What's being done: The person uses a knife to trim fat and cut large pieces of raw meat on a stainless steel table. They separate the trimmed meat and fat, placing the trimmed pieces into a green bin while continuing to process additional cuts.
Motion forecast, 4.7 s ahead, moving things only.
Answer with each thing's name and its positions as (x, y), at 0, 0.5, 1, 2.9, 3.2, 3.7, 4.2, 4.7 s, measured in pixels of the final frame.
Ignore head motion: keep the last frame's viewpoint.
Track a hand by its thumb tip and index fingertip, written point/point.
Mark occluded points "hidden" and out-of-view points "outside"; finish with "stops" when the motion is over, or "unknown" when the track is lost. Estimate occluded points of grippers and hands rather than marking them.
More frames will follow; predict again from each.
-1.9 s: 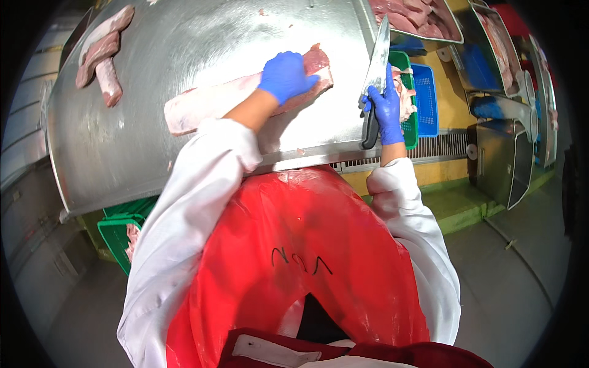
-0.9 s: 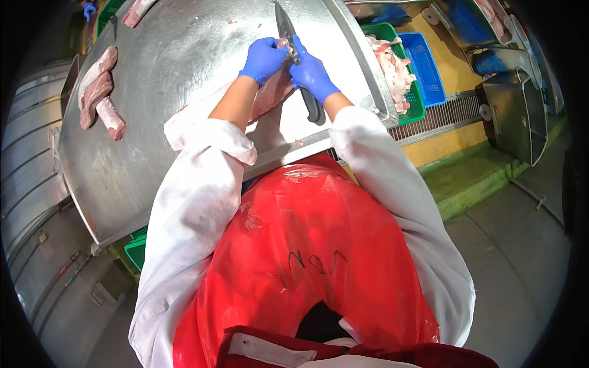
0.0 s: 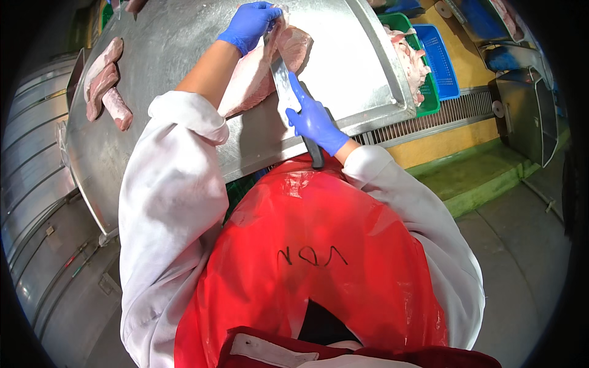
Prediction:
large black-handled knife: (289, 94) (274, 60) (254, 116) (185, 159) (188, 196) (302, 155) (389, 96) (413, 112)
long pork loin: (253, 78) (247, 66) (239, 76) (230, 69) (230, 69) (230, 69) (225, 73) (206, 71)
long strip of white fat: hidden hidden hidden (132, 158) (112, 146) (237, 95) (242, 117) (248, 111)
left hand: (276, 13)/(278, 16) (276, 3)/(279, 7) outside (53, 102)/(52, 97) (30, 116)/(29, 107) (133, 152)/(136, 146) (290, 81)/(279, 62) (299, 86)/(296, 78)
right hand: (288, 101)/(291, 67) (267, 70)/(272, 38) (256, 124)/(257, 87) (182, 166)/(187, 132) (161, 181)/(156, 153) (326, 171)/(299, 141) (385, 112)/(388, 82) (410, 133)/(415, 107)

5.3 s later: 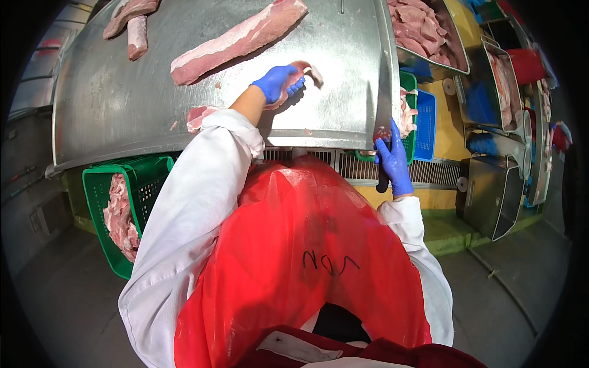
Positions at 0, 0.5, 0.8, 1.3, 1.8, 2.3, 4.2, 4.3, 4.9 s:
large black-handled knife: (384, 124) (336, 81) (294, 103) (298, 81) (344, 89) (311, 101) (368, 109) (371, 116) (341, 108)
long strip of white fat: (267, 101) (265, 95) (263, 99) (266, 103) (254, 97) (250, 104) (239, 59) (244, 60) (273, 84)
flat elongated lean meat piece: hidden hidden hidden hidden hidden hidden (342, 78) (342, 78) (331, 82)
left hand: (295, 69)/(303, 74) (266, 97)/(266, 104) (265, 99)/(263, 102) (263, 107)/(262, 107) (245, 101)/(244, 102) (243, 110)/(242, 113) (223, 49)/(238, 36) (219, 66)/(228, 48) (269, 93)/(267, 93)
right hand: (378, 141)/(387, 119) (347, 95)/(344, 80) (314, 122)/(308, 105) (315, 97)/(309, 80) (364, 104)/(359, 89) (333, 118)/(321, 98) (377, 114)/(378, 99) (377, 122)/(378, 108) (348, 116)/(348, 98)

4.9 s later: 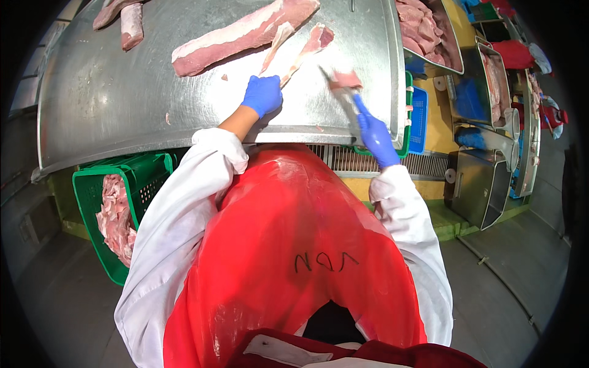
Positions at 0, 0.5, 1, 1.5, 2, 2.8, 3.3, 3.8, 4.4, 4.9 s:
large black-handled knife: (352, 106) (315, 85) (374, 99) (284, 80) (369, 76) (431, 185) (436, 189) (393, 70) (387, 41) (343, 28)
long strip of white fat: (281, 78) (261, 84) (241, 92) (250, 99) (206, 106) hidden hidden hidden hidden hidden
flat elongated lean meat piece: (346, 80) (309, 81) (360, 75) (289, 76) (368, 64) (401, 76) (401, 76) (401, 76) (267, 75) (205, 113)
small ragged meat piece: hidden hidden (295, 62) (295, 62) (386, 47) (421, 62) (333, 46) (201, 90) hidden hidden
left hand: (278, 87)/(275, 87) (258, 97)/(255, 95) (231, 108)/(229, 108) (246, 117)/(243, 117) (201, 105)/(199, 104) (474, 62)/(469, 61) (341, 69)/(342, 66) (217, 104)/(215, 102) (289, 70)/(288, 67) (236, 95)/(232, 90)
right hand: (359, 114)/(358, 96) (332, 104)/(327, 87) (381, 116)/(381, 101) (297, 98)/(294, 80) (377, 97)/(378, 80) (424, 198)/(437, 192) (426, 204)/(435, 197) (394, 90)/(401, 72) (394, 35)/(389, 47) (346, 43)/(351, 30)

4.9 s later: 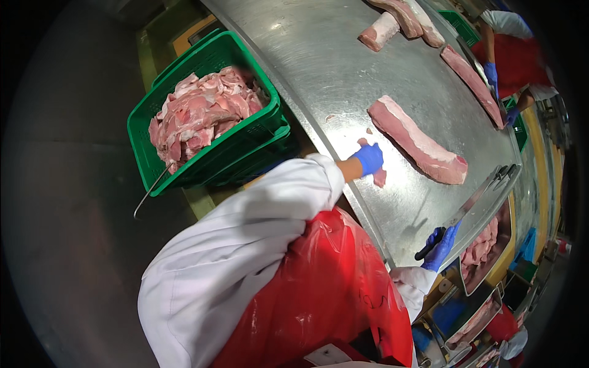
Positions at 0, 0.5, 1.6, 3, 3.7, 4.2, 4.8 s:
large black-handled knife: (458, 217) (450, 226) (435, 261) (458, 193) (437, 196) (431, 196) (429, 192)
long pork loin: (415, 143) (415, 143) (422, 162) (406, 159) (406, 154) stops
long pink strip of meat and membrane: hidden hidden hidden hidden (451, 172) (456, 165) (457, 153)
left hand: (371, 166)/(373, 160) (382, 183)/(385, 177) (455, 161)/(459, 146) (451, 176)/(450, 173) (461, 172)/(460, 169) (469, 167)/(467, 166) (478, 147)/(477, 149)
right hand: (451, 227)/(458, 221) (442, 234)/(450, 230) (422, 263)/(422, 263) (451, 194)/(465, 198) (432, 203)/(444, 194) (427, 203)/(439, 191) (426, 200)/(437, 185)

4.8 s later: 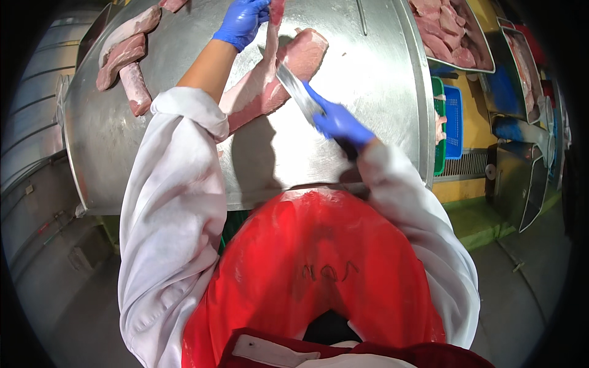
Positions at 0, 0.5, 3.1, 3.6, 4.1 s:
large black-handled knife: (306, 103) (280, 97) (265, 141) (398, 148) (358, 125)
long pork loin: (264, 89) (261, 84) (234, 85) stops
long pink strip of meat and membrane: (273, 32) (265, 46) hidden (310, 102) (315, 119)
right hand: (313, 114)/(304, 84) (282, 103)/(279, 73) (277, 163)/(272, 144) (402, 167)/(407, 145) (370, 149)/(368, 128)

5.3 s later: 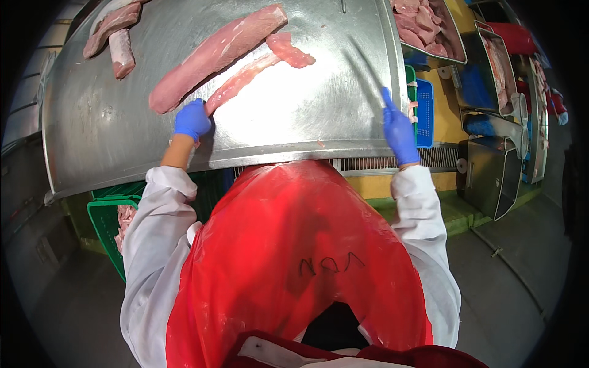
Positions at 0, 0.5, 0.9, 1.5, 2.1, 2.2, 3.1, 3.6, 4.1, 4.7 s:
large black-handled knife: (377, 85) (280, 87) (317, 84) (371, 83) (331, 68) (313, 85) (291, 102) (329, 81) (369, 82) (401, 100)
long pink strip of meat and membrane: (241, 79) (247, 112) (238, 112) (234, 114) (279, 73) (274, 73) (262, 77) (273, 96) (274, 93) (302, 99)
small rounded lean meat piece: (291, 51) (291, 51) (297, 61) (380, 29) stops
tiny pink meat scrap: hidden hidden hidden hidden hidden hidden hidden (295, 74) (339, 41) (386, 52)
left hand: (207, 114)/(202, 107) (264, 114)/(263, 109) (238, 122)/(235, 119) (253, 109)/(260, 100) (261, 104)/(257, 102) (258, 107)/(254, 106) (248, 127)/(243, 125) (247, 133)/(242, 131) (243, 136)/(237, 134) (293, 88)/(304, 84)
right hand: (383, 108)/(383, 89) (299, 102)/(292, 84) (337, 97)/(329, 78) (378, 101)/(379, 87) (343, 86)/(339, 69) (330, 101)/(324, 84) (319, 119)/(311, 98) (349, 99)/(345, 80) (381, 104)/(382, 86) (405, 106)/(400, 115)

